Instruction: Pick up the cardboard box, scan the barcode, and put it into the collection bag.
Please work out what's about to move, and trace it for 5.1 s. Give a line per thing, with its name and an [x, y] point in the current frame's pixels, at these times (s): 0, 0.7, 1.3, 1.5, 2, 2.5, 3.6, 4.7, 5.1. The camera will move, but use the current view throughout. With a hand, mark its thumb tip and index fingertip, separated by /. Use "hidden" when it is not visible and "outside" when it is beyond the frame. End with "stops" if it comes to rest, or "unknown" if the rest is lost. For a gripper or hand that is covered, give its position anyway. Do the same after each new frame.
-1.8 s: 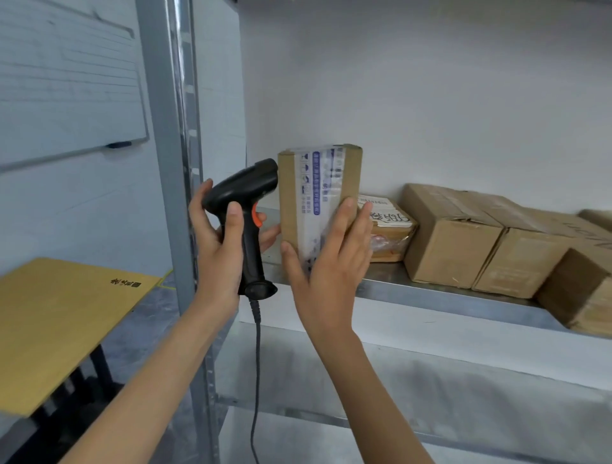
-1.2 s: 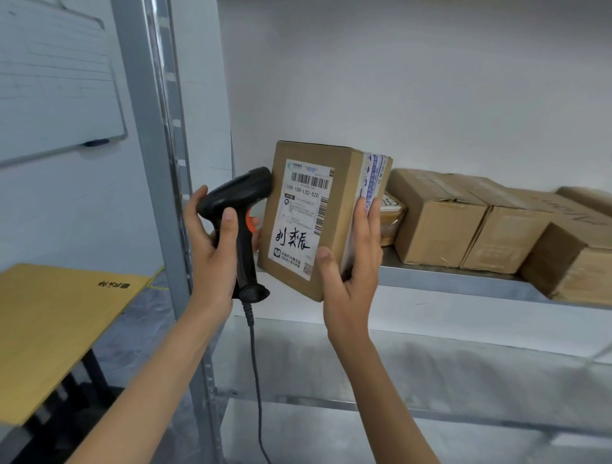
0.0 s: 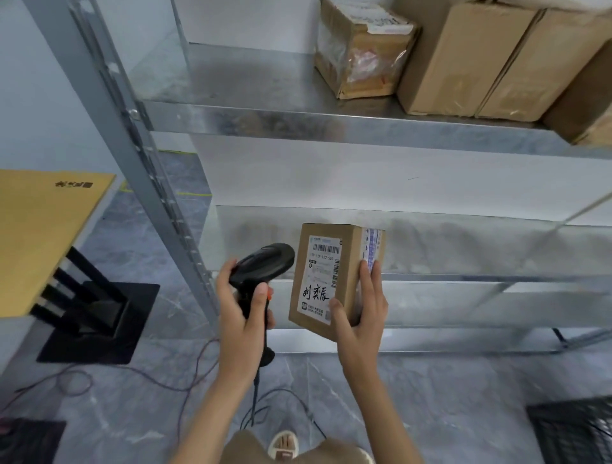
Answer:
black barcode scanner: [258, 287] [288, 288] [369, 274] [449, 286] outside outside outside outside outside
cardboard box with white and purple tape: [335, 279] [350, 284] [420, 302] [499, 328] outside outside outside outside outside
left hand: [263, 281]/[245, 258] [296, 285]/[281, 261] [375, 278]/[370, 247] [454, 289]/[454, 255] outside outside outside outside outside
right hand: [334, 302]/[363, 260] [346, 304]/[374, 265] [417, 320]/[453, 291] [495, 347]/[541, 327] outside outside outside outside outside

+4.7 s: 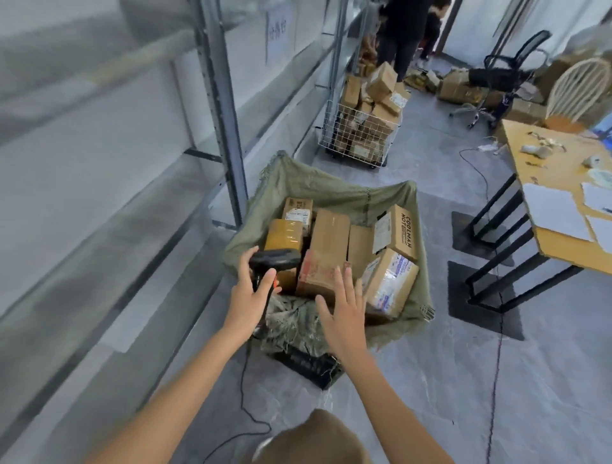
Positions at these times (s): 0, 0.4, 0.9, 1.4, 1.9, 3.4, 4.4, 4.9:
black barcode scanner: [269, 273] [167, 429] hidden hidden hidden hidden hidden hidden
left hand: [273, 269]/[261, 246] [168, 416]/[131, 406] unknown
right hand: [318, 294]/[338, 266] [242, 397]/[243, 345] outside unknown

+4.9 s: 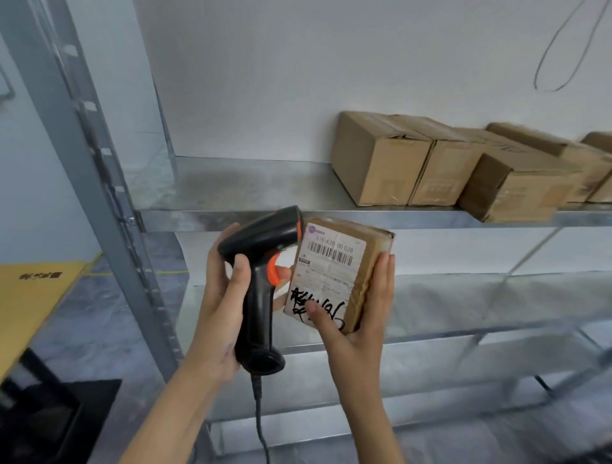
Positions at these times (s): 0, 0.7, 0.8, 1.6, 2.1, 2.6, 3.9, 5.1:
black barcode scanner: [259, 277] [311, 342] [314, 344] [388, 356] [545, 378] outside outside outside
small taped cardboard box with white label: [337, 276] [380, 323] [384, 325] [428, 334] [579, 401] outside outside outside
left hand: [253, 250]/[247, 226] [320, 353]/[300, 308] [324, 355]/[304, 311] [399, 371]/[376, 321] [561, 391]/[527, 339] outside outside outside
right hand: [307, 304]/[380, 252] [344, 343]/[409, 309] [347, 345]/[410, 310] [394, 355]/[462, 321] [558, 408]/outside outside outside outside

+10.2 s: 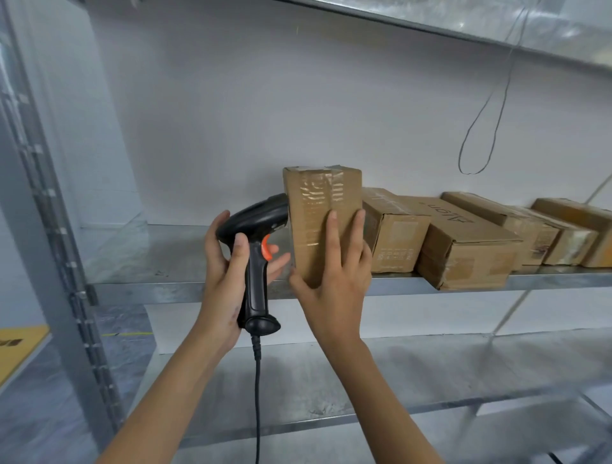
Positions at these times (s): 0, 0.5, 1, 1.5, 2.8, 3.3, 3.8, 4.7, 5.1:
black barcode scanner: [254, 251] [230, 258] [242, 298] [289, 398] [387, 438] [589, 462] outside outside outside
cardboard box with scribbled 7786 label: [323, 222] [338, 240] [331, 285] [373, 370] [455, 415] outside outside outside outside
left hand: [246, 233]/[234, 210] [231, 250]/[206, 212] [248, 300]/[225, 253] [299, 406]/[284, 356] [397, 455]/[379, 402] outside/[571, 418] outside outside outside
right hand: [291, 266]/[335, 213] [334, 288]/[374, 233] [342, 325]/[377, 275] [373, 411]/[409, 365] [446, 453]/[480, 411] outside outside outside outside

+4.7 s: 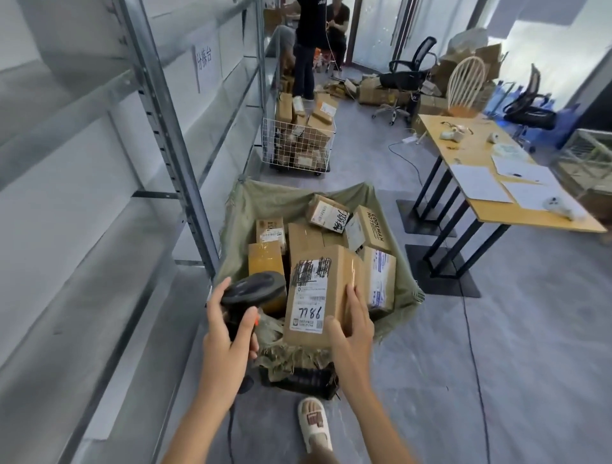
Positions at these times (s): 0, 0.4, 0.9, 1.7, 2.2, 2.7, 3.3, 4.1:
black barcode scanner: [247, 306] [272, 239] [286, 227] outside hidden hidden hidden hidden
cardboard box with scribbled 7786 label: [323, 297] [341, 211] [343, 218] [364, 243] hidden hidden hidden hidden
left hand: [254, 312]/[235, 278] [276, 242]/[262, 218] [287, 232]/[274, 212] outside unknown
right hand: [327, 320]/[348, 283] [338, 222]/[352, 204] [328, 232]/[346, 215] [246, 388]/[233, 343] outside unknown

